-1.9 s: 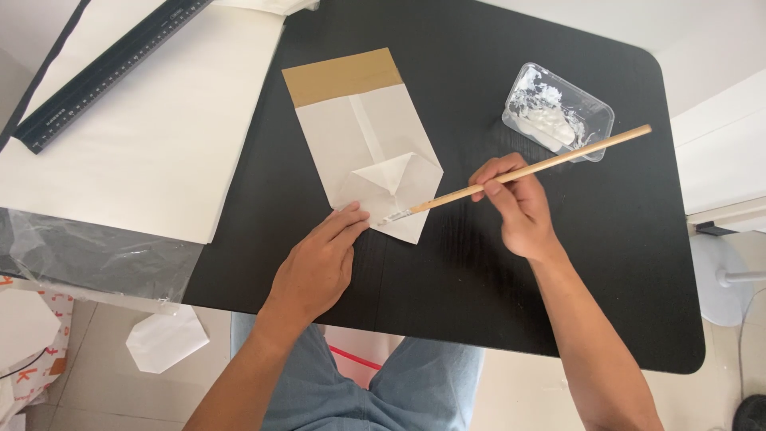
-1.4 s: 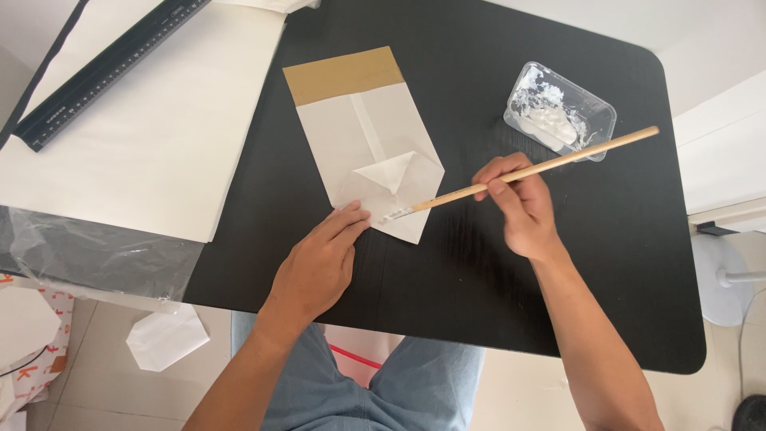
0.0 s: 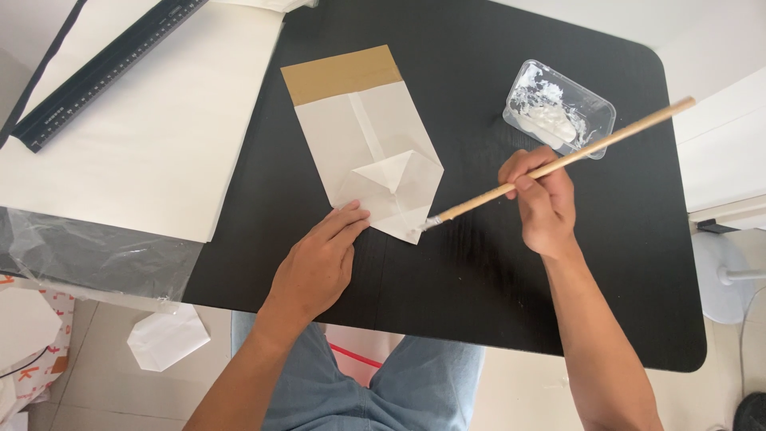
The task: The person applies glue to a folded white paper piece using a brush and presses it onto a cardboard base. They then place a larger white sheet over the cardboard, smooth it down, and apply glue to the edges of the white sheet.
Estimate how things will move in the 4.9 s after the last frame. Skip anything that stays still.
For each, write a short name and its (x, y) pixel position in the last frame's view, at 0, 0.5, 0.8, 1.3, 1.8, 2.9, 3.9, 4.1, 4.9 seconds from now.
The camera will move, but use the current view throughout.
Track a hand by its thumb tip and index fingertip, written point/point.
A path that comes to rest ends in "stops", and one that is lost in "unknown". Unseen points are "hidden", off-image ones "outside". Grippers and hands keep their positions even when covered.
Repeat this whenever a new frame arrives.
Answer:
long wooden glue brush: (557, 163) (589, 158) (582, 161) (585, 159) (564, 164) (585, 165) (584, 163) (579, 165) (559, 170)
right hand: (520, 175)/(508, 180) (552, 162)/(538, 168) (542, 167)/(530, 175) (539, 162)/(529, 169) (522, 172)/(512, 179) (542, 171)/(535, 175) (538, 164)/(532, 169) (532, 168)/(527, 172) (523, 178)/(515, 183)

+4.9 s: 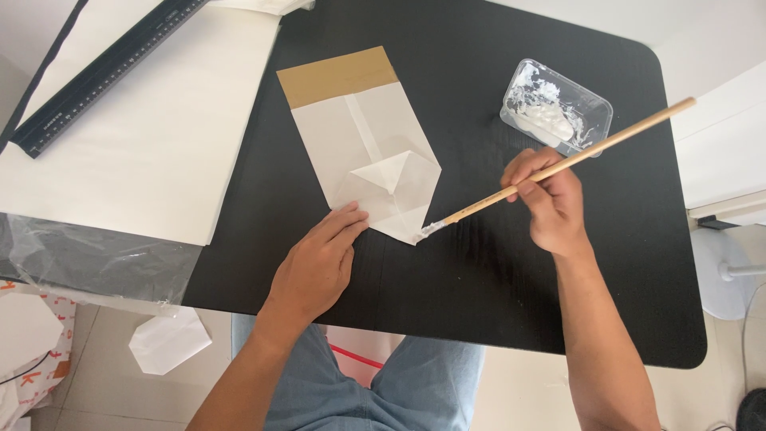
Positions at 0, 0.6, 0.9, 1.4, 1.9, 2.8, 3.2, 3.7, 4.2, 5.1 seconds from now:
long wooden glue brush: (555, 169) (557, 161) (568, 163) (563, 167) (567, 167) (589, 159) (541, 171) (547, 171) (555, 169) (530, 174)
right hand: (520, 177)/(512, 182) (518, 168)/(511, 173) (531, 169)/(525, 173) (523, 174)/(516, 178) (525, 174)/(519, 178) (544, 160)/(537, 165) (501, 180)/(495, 187) (507, 183)/(502, 187) (516, 177)/(510, 182) (494, 184)/(485, 190)

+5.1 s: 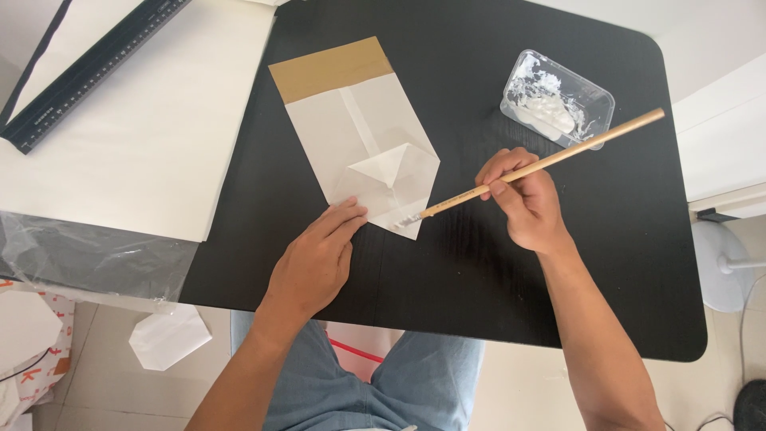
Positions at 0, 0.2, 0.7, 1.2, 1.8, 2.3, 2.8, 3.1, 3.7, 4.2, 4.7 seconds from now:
long wooden glue brush: (531, 168) (553, 161) (568, 150) (576, 150) (662, 147) (643, 158) stops
folded white paper bag: (363, 148) (363, 149) (362, 148) (362, 148) (370, 159) (386, 205) (396, 240) (397, 236) (396, 230) (390, 207) (389, 201)
brown cardboard template: (330, 69) (330, 69) (330, 69) (330, 69) (339, 76) (381, 110) (407, 148) (407, 148) (409, 146) (384, 120) (379, 114)
left hand: (344, 234)/(363, 223) (343, 235)/(363, 223) (344, 234)/(363, 223) (342, 235)/(362, 224) (339, 242)/(365, 226) (380, 324)/(369, 251) (371, 329)/(366, 288) (379, 303)/(362, 280) (380, 282)/(369, 264) (374, 262)/(392, 245) (375, 256)/(391, 242)
right hand: (494, 178)/(485, 184) (515, 172)/(509, 177) (528, 158)/(521, 162) (535, 153)/(529, 159) (643, 140)/(642, 137) (605, 176)/(605, 177) (558, 233)/(560, 241) (536, 250)/(538, 251) (384, 333)/(397, 285) (377, 302)/(398, 249) (387, 299)/(407, 251)

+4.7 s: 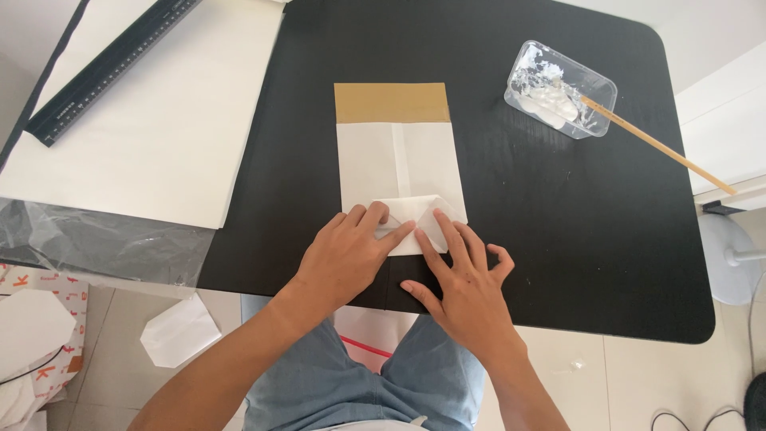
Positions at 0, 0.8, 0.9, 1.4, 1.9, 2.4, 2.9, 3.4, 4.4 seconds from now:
folded white paper bag: (401, 188) (394, 184) (393, 183) (392, 183) (392, 183) (391, 184) (393, 182) (388, 174) (389, 170)
brown cardboard template: (391, 103) (377, 99) (374, 100) (372, 100) (373, 100) (373, 101) (377, 99) (374, 90) (371, 84)
left hand: (388, 241)/(403, 228) (369, 228)/(407, 216) (370, 227)/(406, 217) (374, 227)/(405, 216) (373, 229)/(398, 222) (371, 227)/(406, 214) (408, 229)/(404, 196) (401, 209)/(400, 191) (404, 285)/(398, 211)
right hand: (400, 282)/(419, 236) (386, 281)/(394, 228) (383, 281)/(392, 229) (391, 275)/(401, 223) (377, 306)/(382, 254) (418, 296)/(443, 232) (422, 228)/(432, 169) (413, 211)/(414, 191) (396, 283)/(417, 211)

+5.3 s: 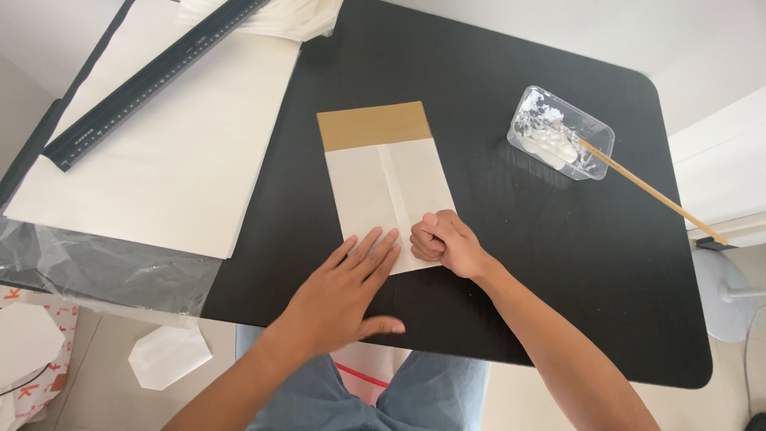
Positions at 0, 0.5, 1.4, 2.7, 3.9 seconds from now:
folded white paper bag: (390, 207) (388, 245) (400, 328) (586, 331) (429, 279)
brown cardboard template: (373, 126) (363, 160) (374, 225) (350, 219) (415, 272)
left hand: (407, 334)/(400, 250) (398, 387)/(406, 310) (351, 238)/(348, 218) (300, 138)/(282, 168) (442, 234)/(412, 242)
right hand: (424, 210)/(442, 248) (400, 289)/(438, 301) (441, 381)/(439, 393) (632, 407)/(645, 374) (544, 241)/(536, 265)

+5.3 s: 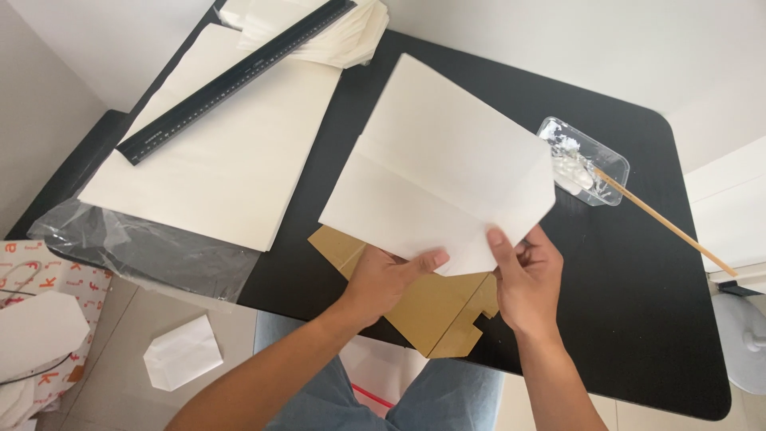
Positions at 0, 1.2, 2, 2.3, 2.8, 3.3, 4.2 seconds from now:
folded white paper bag: (437, 171) (444, 49) outside stops
long black ruler: (239, 75) outside outside outside outside outside (214, 44)
left hand: (449, 253)/(440, 220) (207, 66)/(204, 44) (162, 28)/outside (171, 33)/(158, 5) (174, 34)/(163, 7) (186, 56)/(178, 31) (216, 89)/(208, 60)
right hand: (499, 234)/(499, 220) (488, 69)/(525, 53) outside outside outside (295, 24)/outside (313, 21)/outside

